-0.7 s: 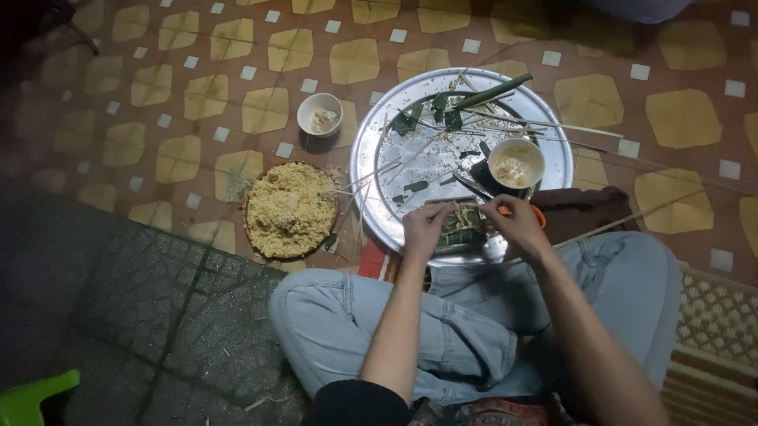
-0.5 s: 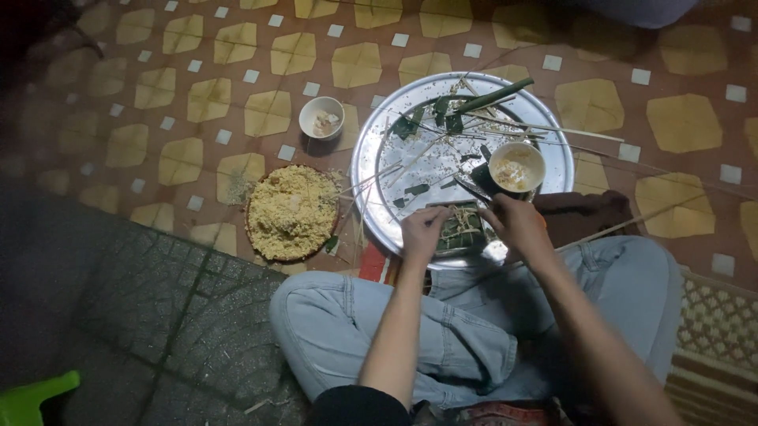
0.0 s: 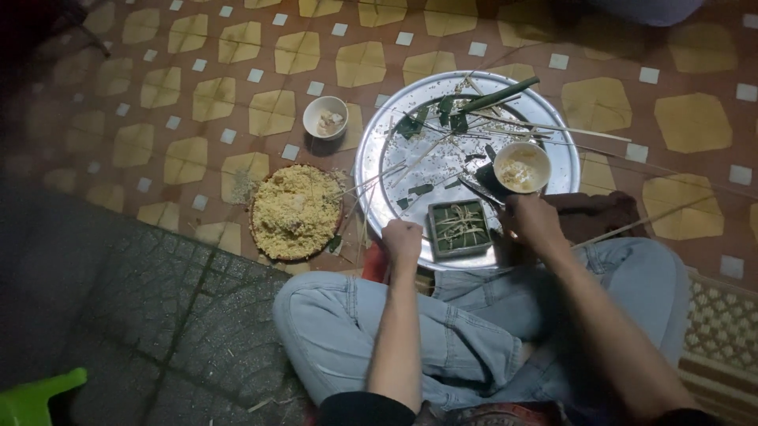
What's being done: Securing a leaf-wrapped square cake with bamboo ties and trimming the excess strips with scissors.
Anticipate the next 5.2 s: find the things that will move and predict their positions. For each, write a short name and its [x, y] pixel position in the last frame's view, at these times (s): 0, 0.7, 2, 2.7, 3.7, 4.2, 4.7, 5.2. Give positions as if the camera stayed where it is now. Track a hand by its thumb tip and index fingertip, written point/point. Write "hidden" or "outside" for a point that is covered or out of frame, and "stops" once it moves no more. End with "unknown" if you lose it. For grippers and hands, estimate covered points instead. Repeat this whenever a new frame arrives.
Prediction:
thin bamboo tie strip: [459, 221] [468, 216] [456, 222] [462, 216] [468, 218] stops
left hand: [413, 228]/[419, 229] [430, 211]/[428, 181] [420, 224]/[422, 232] [453, 209]/[454, 208] [444, 231]/[438, 230] [466, 216]/[471, 218] [461, 212]/[469, 216] [458, 216]/[465, 219]
right hand: [506, 219]/[510, 217] [478, 222]/[479, 220] [495, 219]/[492, 215] [479, 223]/[476, 218] [482, 222]/[479, 220] [484, 215]/[480, 211] [484, 210]/[477, 208] [495, 207]/[486, 205]

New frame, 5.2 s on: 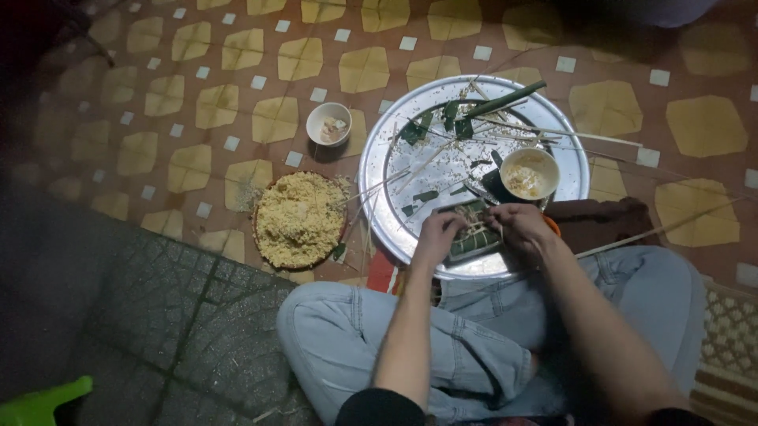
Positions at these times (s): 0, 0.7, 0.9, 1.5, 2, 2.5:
left hand: [460, 223]/[467, 226] [454, 234]/[465, 230] [451, 232]/[460, 227] [469, 236]/[462, 222] [465, 231]/[460, 226] [463, 231]/[461, 227]
right hand: [497, 213]/[489, 211] [478, 224]/[471, 215] [472, 229]/[462, 223] [473, 232]/[460, 226] [469, 240]/[460, 232] [471, 234]/[463, 226]

